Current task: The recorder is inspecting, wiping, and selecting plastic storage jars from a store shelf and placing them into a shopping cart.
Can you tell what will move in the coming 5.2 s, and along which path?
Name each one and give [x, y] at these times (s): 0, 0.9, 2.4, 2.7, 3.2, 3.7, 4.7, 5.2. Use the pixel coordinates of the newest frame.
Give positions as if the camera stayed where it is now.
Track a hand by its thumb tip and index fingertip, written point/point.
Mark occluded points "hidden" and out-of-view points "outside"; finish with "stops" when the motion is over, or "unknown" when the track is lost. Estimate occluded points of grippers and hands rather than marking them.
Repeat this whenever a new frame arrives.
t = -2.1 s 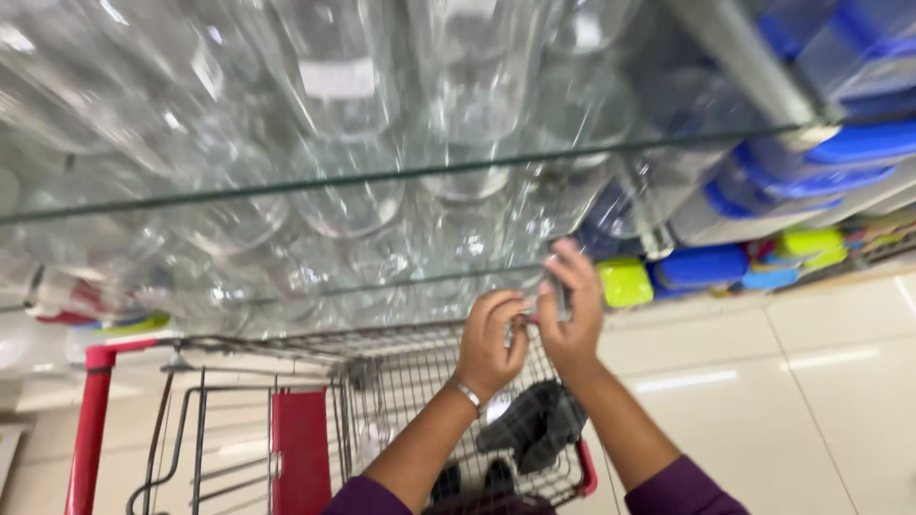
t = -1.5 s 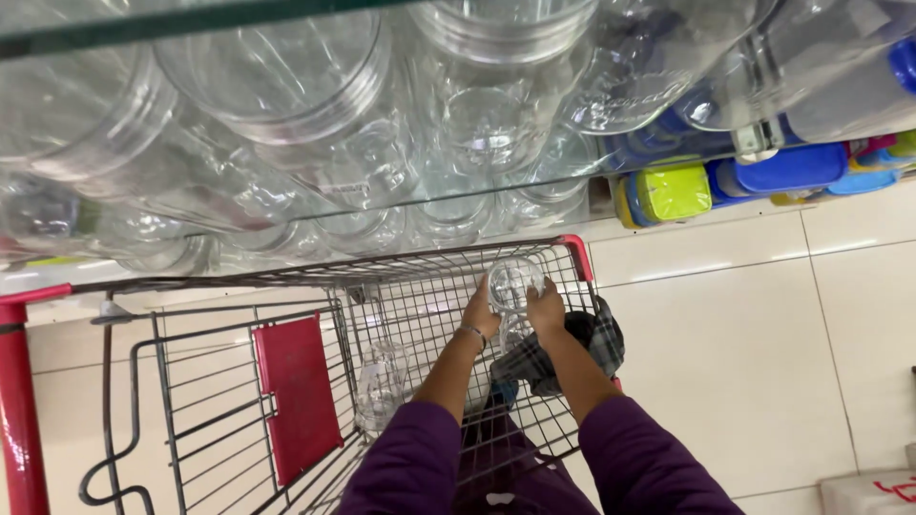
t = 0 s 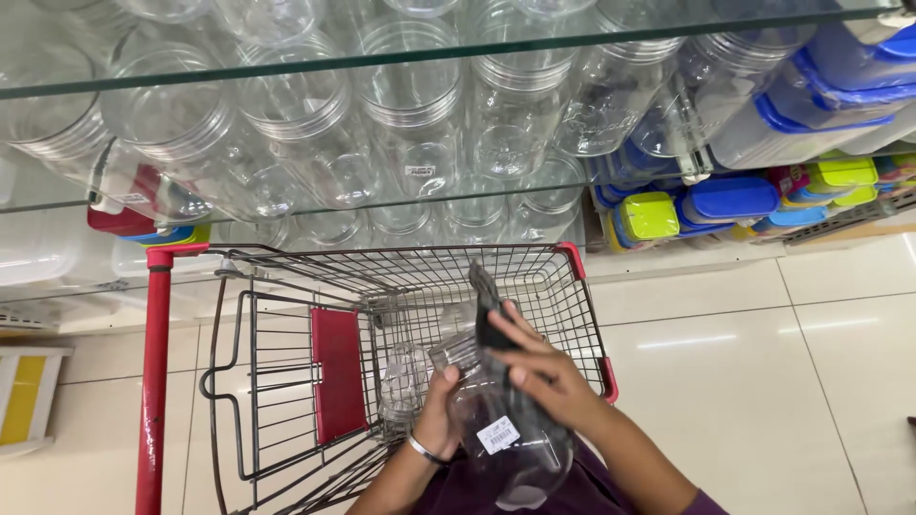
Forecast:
large clear plastic jar: [501, 422] [516, 416] [503, 418] [532, 435] [522, 435] [539, 446] [544, 459] [545, 457]
dark gray plaid cloth: [497, 326] [536, 368] [525, 388] [559, 409] [552, 406] [559, 410] [562, 425] [577, 383]
left hand: [452, 366]/[478, 349] [443, 390]/[455, 348] [464, 381]/[457, 322] [503, 460]/[503, 352] [485, 454]/[487, 361] [509, 494]/[505, 387] [505, 514]/[472, 376] outside/[455, 389]
right hand: [511, 375]/[486, 355] [543, 335]/[511, 329] [515, 448]/[487, 408] [521, 369]/[496, 371] [510, 373]/[490, 371] [516, 372]/[512, 396] [522, 406]/[505, 391] [607, 372]/[563, 391]

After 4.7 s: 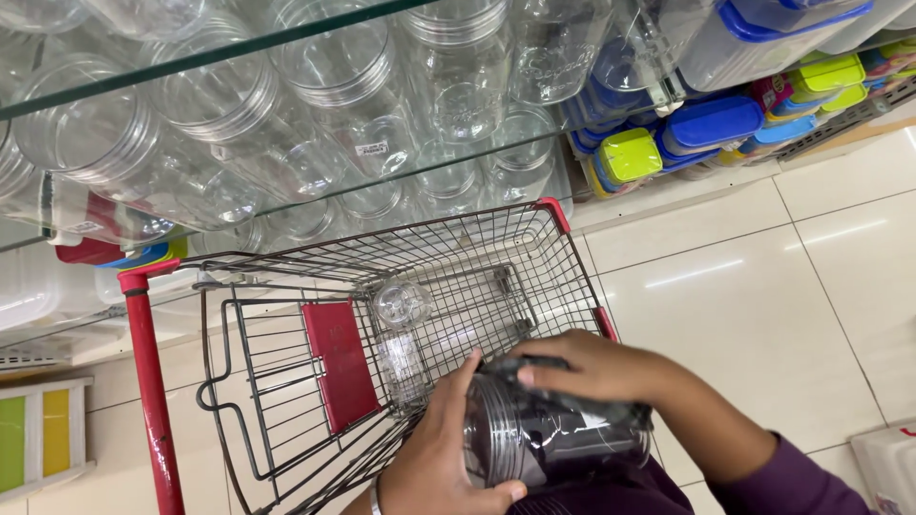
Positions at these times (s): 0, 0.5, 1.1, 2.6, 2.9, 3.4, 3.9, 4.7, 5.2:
large clear plastic jar: [551, 429] [554, 426] [531, 337] [550, 386] [556, 388] [550, 379] [544, 376] [545, 388] [514, 361]
dark gray plaid cloth: [565, 393] [579, 349] [598, 321] [575, 311] [574, 303] [567, 293] [556, 287] [584, 346] [549, 276]
left hand: [516, 490]/[469, 357] [518, 499]/[453, 372] [488, 388]/[424, 279] [520, 376]/[527, 315] [517, 350]/[506, 317] [525, 351]/[498, 311] [539, 351]/[488, 316] [575, 385]/[497, 318] [509, 357]/[466, 313]
right hand: [522, 380]/[507, 366] [609, 333]/[568, 357] [641, 290]/[579, 285] [571, 312]/[543, 292] [566, 313]/[550, 287] [566, 303]/[552, 283] [547, 292]/[546, 277] [502, 313]/[495, 287] [573, 234]/[559, 229]

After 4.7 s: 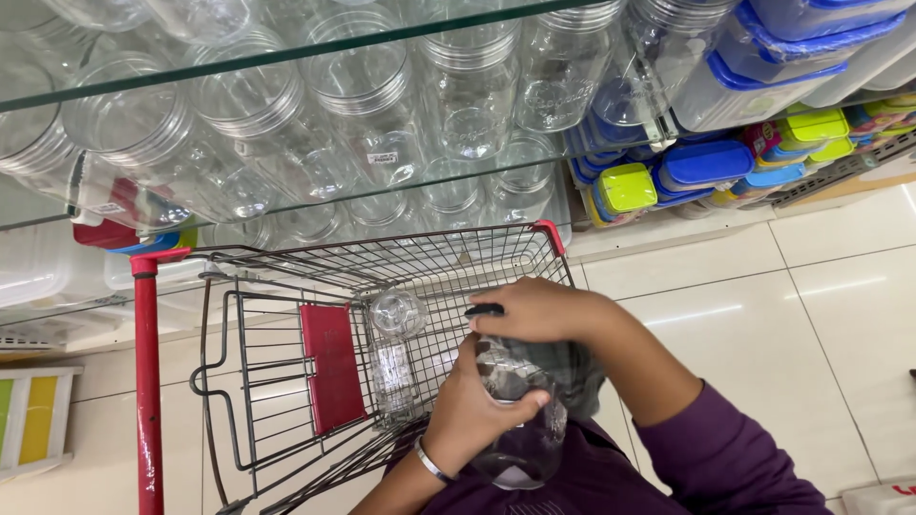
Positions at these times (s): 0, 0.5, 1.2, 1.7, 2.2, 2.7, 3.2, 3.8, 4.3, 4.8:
large clear plastic jar: [515, 401] [489, 371] [503, 324] [663, 78] outside outside outside hidden hidden hidden
large clear plastic jar: [396, 315] [396, 315] [396, 315] [396, 315] [396, 315] [396, 315] [396, 315] [396, 315] [414, 323] [409, 321]
dark gray plaid cloth: [558, 365] [532, 296] [572, 305] stops
left hand: [543, 399]/[475, 331] [484, 370]/[447, 326] [472, 319]/[467, 282] [561, 140]/[547, 63] outside outside outside [532, 253]/[530, 237] [412, 344]/[382, 338] [414, 358]/[413, 368]
right hand: [478, 325]/[476, 301] [556, 256]/[544, 251] [574, 297]/[546, 273] [595, 222]/[724, 63] outside outside outside [572, 172]/[572, 158] [433, 319]/[447, 300] [441, 323]/[445, 324]

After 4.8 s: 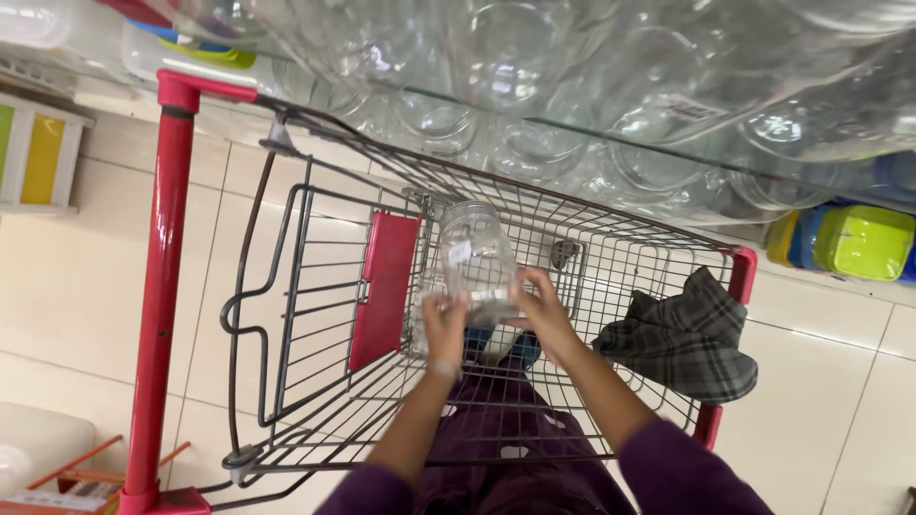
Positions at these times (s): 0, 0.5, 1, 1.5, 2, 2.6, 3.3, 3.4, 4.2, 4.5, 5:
large clear plastic jar: [477, 262] [509, 320] [593, 367] [599, 350] [648, 467] [658, 491] outside outside outside outside [656, 510]
dark gray plaid cloth: [680, 340] [680, 340] [661, 324] [615, 394] [695, 369] [711, 387] [761, 476] outside [716, 496] outside outside
left hand: [460, 296]/[451, 299] [495, 338]/[464, 292] [564, 418]/[541, 305] [569, 338]/[532, 278] [616, 422]/[574, 327] [599, 445]/[571, 312] [571, 417]/[586, 328] [582, 413]/[598, 338] outside/[598, 364] [566, 409]/[583, 348] [588, 419]/[571, 338]
right hand: [515, 285]/[513, 279] [534, 344]/[547, 296] [663, 346]/[716, 338] [563, 453]/[580, 418] [726, 375]/[673, 325] [730, 412]/[660, 361] outside/[744, 418] outside/[741, 490] [656, 489]/[682, 400] outside/[698, 443] [693, 498]/[721, 431]

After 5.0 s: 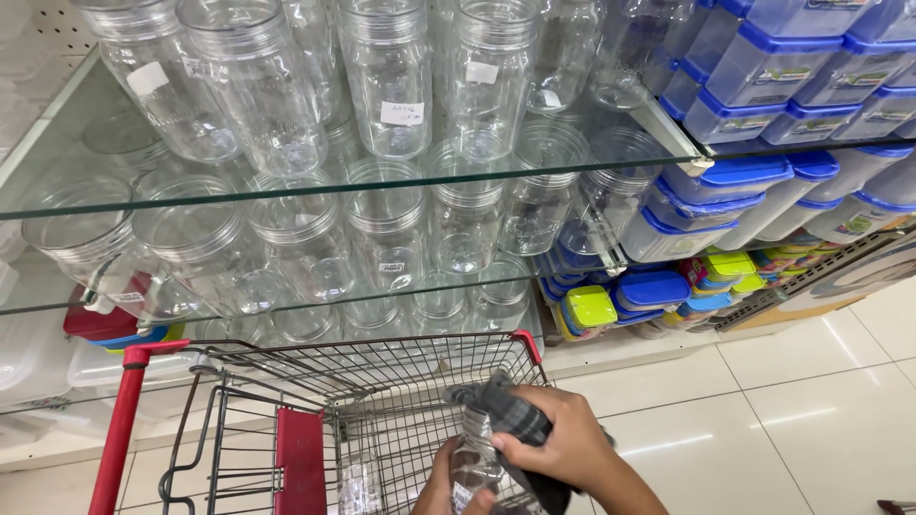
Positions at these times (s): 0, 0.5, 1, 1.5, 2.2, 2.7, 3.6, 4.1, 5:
large clear plastic jar: [490, 469] [494, 478] [486, 487] [490, 487] [500, 490] [482, 478] [457, 424] [477, 429] [594, 85]
dark gray plaid cloth: [515, 425] [512, 433] [494, 420] [502, 419] [508, 411] [490, 380] [559, 437] [553, 449] [550, 447]
left hand: [484, 484]/[457, 436] [477, 475]/[487, 449] [438, 438]/[493, 442] [442, 436]/[470, 434] [466, 449]/[456, 433] [445, 448]/[464, 420] [413, 398]/[439, 393] [436, 391]/[462, 393] [592, 142]/[527, 72]
right hand: [500, 445]/[505, 404] [484, 437]/[502, 411] [508, 449]/[500, 426] [507, 440]/[507, 424] [507, 424]/[509, 410] [474, 432]/[493, 374] [563, 390]/[581, 378] [535, 409]/[556, 383] [559, 167]/[659, 82]

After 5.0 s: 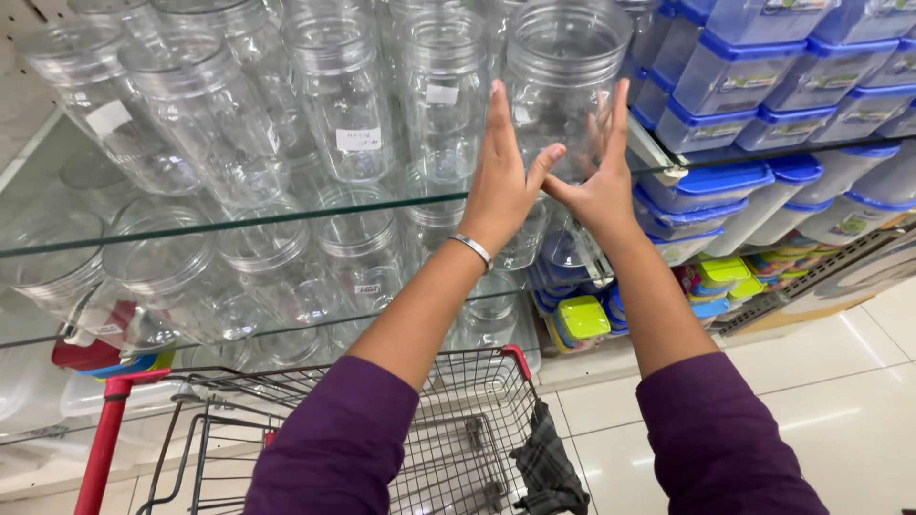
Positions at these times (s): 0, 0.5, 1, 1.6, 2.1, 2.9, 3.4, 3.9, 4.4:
large clear plastic jar: [563, 93] [553, 82] [539, 121] hidden hidden hidden hidden hidden hidden
small clear plastic jar: [355, 504] [355, 504] [355, 504] [355, 504] [377, 508] [431, 483] [434, 463] [437, 496] outside
dark gray plaid cloth: [547, 465] [547, 465] [547, 465] [547, 465] [547, 465] [547, 465] [530, 438] [546, 446] [476, 446]
left hand: [563, 149]/[495, 83] [530, 160]/[522, 98] [497, 284]/[489, 236] outside outside outside/[427, 448] [452, 482]/[432, 411] [415, 442]/[442, 419] [444, 491]/[459, 461]
right hand: [535, 174]/[629, 88] [536, 169]/[608, 98] [514, 237]/[570, 197] [389, 489]/[404, 478] [391, 513]/[413, 503] [457, 456]/[439, 499] [508, 498]/[519, 461] [568, 396]/[552, 404] [449, 454]/[430, 428]

